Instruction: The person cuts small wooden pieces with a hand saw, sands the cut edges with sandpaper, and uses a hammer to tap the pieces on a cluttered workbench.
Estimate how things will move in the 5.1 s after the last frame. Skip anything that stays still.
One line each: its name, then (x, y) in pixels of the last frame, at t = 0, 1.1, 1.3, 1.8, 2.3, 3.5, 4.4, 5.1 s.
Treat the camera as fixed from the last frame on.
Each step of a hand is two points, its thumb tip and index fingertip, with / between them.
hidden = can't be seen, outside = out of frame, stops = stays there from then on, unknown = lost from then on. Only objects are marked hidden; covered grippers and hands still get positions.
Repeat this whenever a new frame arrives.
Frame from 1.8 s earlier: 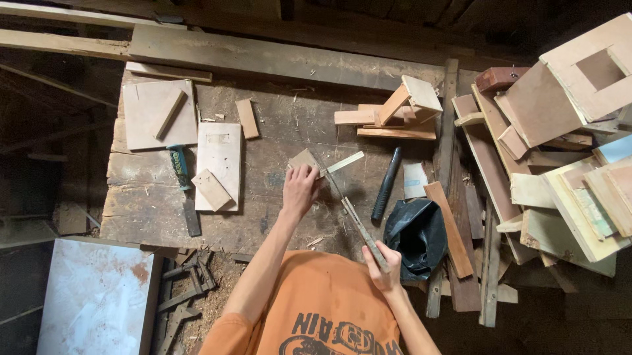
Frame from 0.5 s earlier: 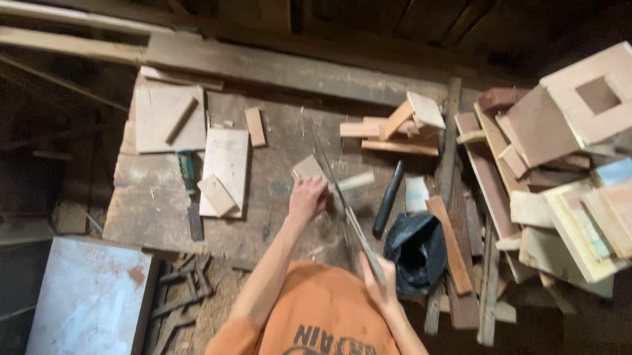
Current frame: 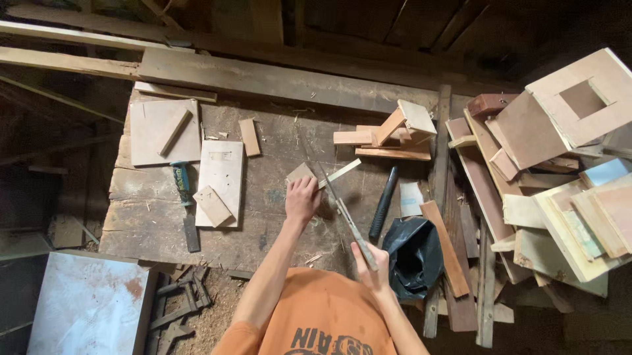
hand saw: (336, 197) (344, 211) (339, 201) (337, 204) (346, 217) (352, 223) (342, 210) (333, 208)
small plywood strip: (320, 185) (322, 186) (323, 187) (324, 189) (320, 189) (317, 188) (324, 231) (312, 248)
left hand: (321, 191)/(316, 184) (321, 195)/(317, 187) (321, 194)/(317, 186) (322, 200)/(318, 189) (319, 195)/(315, 187) (318, 189)/(311, 182) (326, 221)/(325, 216) (312, 228)/(312, 223)
right hand: (355, 244)/(356, 251) (367, 261)/(368, 268) (361, 252)/(363, 262) (359, 257)/(361, 265) (365, 251)/(368, 258) (377, 266)/(378, 270) (361, 274)/(370, 258) (354, 278)/(354, 259)

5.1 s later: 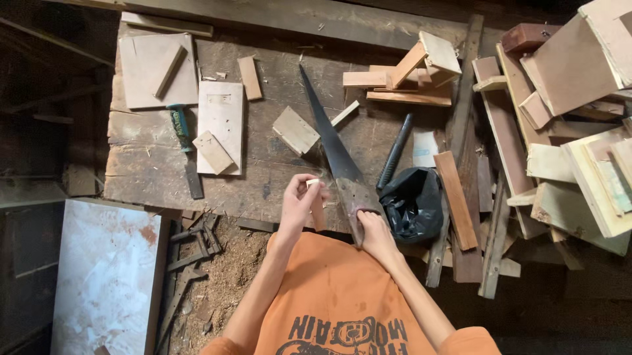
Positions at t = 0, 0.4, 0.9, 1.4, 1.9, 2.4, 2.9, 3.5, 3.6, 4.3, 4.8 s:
hand saw: (341, 164) (339, 154) (332, 144) stops
small plywood strip: (316, 204) (311, 205) (310, 200) (321, 157) (336, 168) (347, 185) (345, 196) (306, 177) (309, 178) (334, 169) (334, 169)
small plywood strip: (346, 113) (346, 113) (346, 113) (355, 129) (355, 160) (362, 186) (356, 184) (381, 177) (382, 178) (390, 172) (367, 178)
left hand: (317, 183)/(317, 178) (298, 177)/(300, 180) (300, 176)/(302, 178) (314, 147)/(317, 140) (328, 155)/(333, 151) (344, 171)/(345, 167) (341, 174)/(339, 170) (303, 174)/(298, 170) (306, 174)/(298, 169) (354, 179)/(351, 164) (340, 172)/(338, 169)
right hand: (360, 237)/(361, 218) (352, 231)/(349, 216) (341, 194)/(343, 193) (360, 146)/(368, 140) (352, 187)/(363, 172) (355, 198)/(365, 188) (353, 190)/(353, 189) (363, 189)/(364, 177) (363, 190)/(365, 176) (368, 191)/(372, 174) (354, 196)/(357, 181)

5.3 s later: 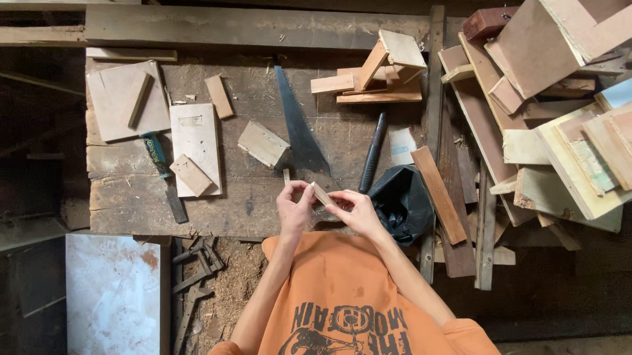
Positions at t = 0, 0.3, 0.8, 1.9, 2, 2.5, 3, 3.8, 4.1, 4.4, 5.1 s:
small plywood strip: (323, 195) (326, 194) (331, 190) (320, 206) (319, 200) (333, 210) (341, 223) (329, 237) (334, 228) (342, 243) (329, 244)
piece of sandpaper: (402, 146) (402, 146) (402, 146) (402, 146) (399, 146) (371, 206) (368, 218) (348, 216) (343, 249) (350, 224) (335, 230)
left hand: (311, 185)/(310, 185) (313, 183)/(310, 183) (304, 180)/(304, 180) (327, 195)/(327, 189) (323, 191)/(329, 184) (323, 214)/(333, 196) (336, 207)/(344, 203) (331, 201)/(344, 207) (332, 198)/(342, 212) (347, 208)/(354, 220) (331, 199)/(343, 215)
right hand: (328, 208)/(328, 196) (328, 207)/(331, 195) (331, 199)/(339, 190) (384, 174)/(383, 165) (386, 167)/(385, 164) (379, 217)/(382, 217) (364, 219)/(363, 207) (360, 237)/(343, 228) (352, 259)/(339, 251) (361, 241)/(350, 235) (351, 234)/(343, 223)

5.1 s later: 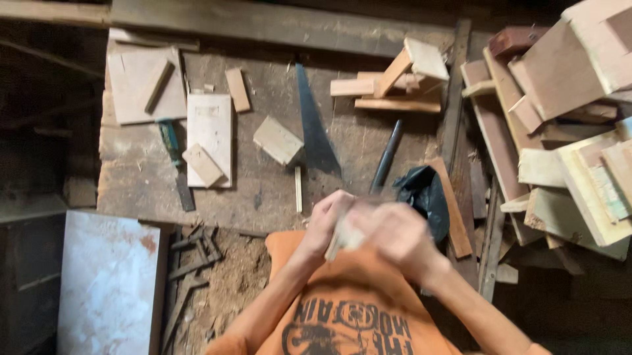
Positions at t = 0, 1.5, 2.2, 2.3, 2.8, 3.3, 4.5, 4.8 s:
small plywood strip: (335, 240) (353, 226) (348, 225) (350, 224) (346, 223) (352, 227) (352, 254) (348, 247)
piece of sandpaper: (355, 223) (385, 196) (380, 225) (380, 199) (378, 228) (385, 235) (373, 230) (367, 224)
left hand: (341, 195)/(351, 212) (366, 233)/(362, 219) (362, 234)/(359, 222) (361, 234)/(357, 223) (361, 232)/(359, 223) (367, 234)/(361, 226) (353, 227)/(361, 254) (345, 215)/(362, 241)
right hand: (359, 231)/(353, 220) (395, 216)/(378, 200) (391, 228)/(374, 216) (394, 227)/(379, 209) (389, 237)/(374, 229) (390, 233)/(380, 224) (386, 250)/(369, 240) (387, 242)/(364, 229)

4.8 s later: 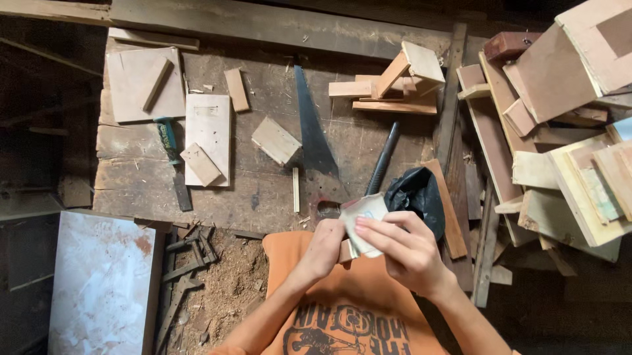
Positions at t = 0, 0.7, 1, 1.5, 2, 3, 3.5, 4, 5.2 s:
piece of sandpaper: (365, 225) (360, 246) (363, 240) (367, 245) (366, 225) (369, 259) (367, 253) (371, 235) (378, 232)
left hand: (344, 218)/(361, 244) (344, 204)/(358, 236) (353, 218)/(363, 239) (352, 213)/(363, 246) (350, 211)/(355, 248) (356, 204)/(359, 239) (353, 204)/(357, 240) (351, 206)/(361, 239) (363, 214)/(367, 253)
right hand: (385, 244)/(363, 231) (370, 251)/(354, 245) (369, 251)/(353, 241) (376, 264)/(356, 249) (380, 246)/(360, 233) (369, 260)/(355, 259) (374, 268)/(362, 258) (377, 259)/(363, 247) (385, 257)/(365, 249)

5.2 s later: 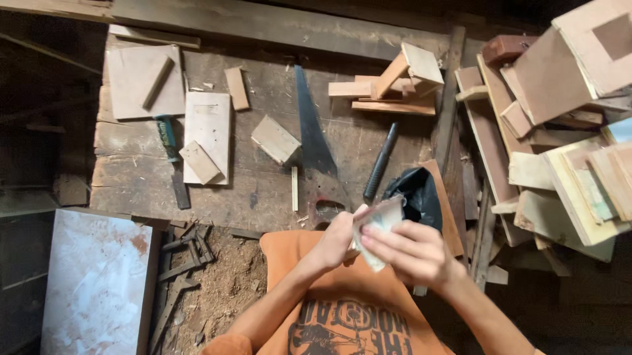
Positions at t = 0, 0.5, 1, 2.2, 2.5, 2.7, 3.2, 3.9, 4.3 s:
small plywood strip: hidden (364, 241) (357, 251) (353, 242) (350, 232) (347, 227) (342, 214) (334, 195) (355, 215)
piece of sandpaper: (377, 231) (373, 266) (385, 232) (370, 258) (372, 227) (376, 234) (374, 228) (370, 228) (394, 223)
left hand: (363, 214)/(365, 253) (364, 213)/(367, 254) (367, 215)/(371, 253) (359, 205)/(361, 236) (356, 206)/(354, 241) (363, 210)/(363, 240) (320, 179)/(343, 193) (336, 192)/(347, 190) (356, 212)/(370, 202)
right hand: (385, 256)/(365, 248) (380, 265)/(366, 259) (384, 259)/(370, 247) (372, 263)/(356, 261) (381, 254)/(360, 245) (379, 259)/(365, 250) (376, 227)/(374, 210) (374, 228)/(375, 215) (395, 224)/(395, 207)

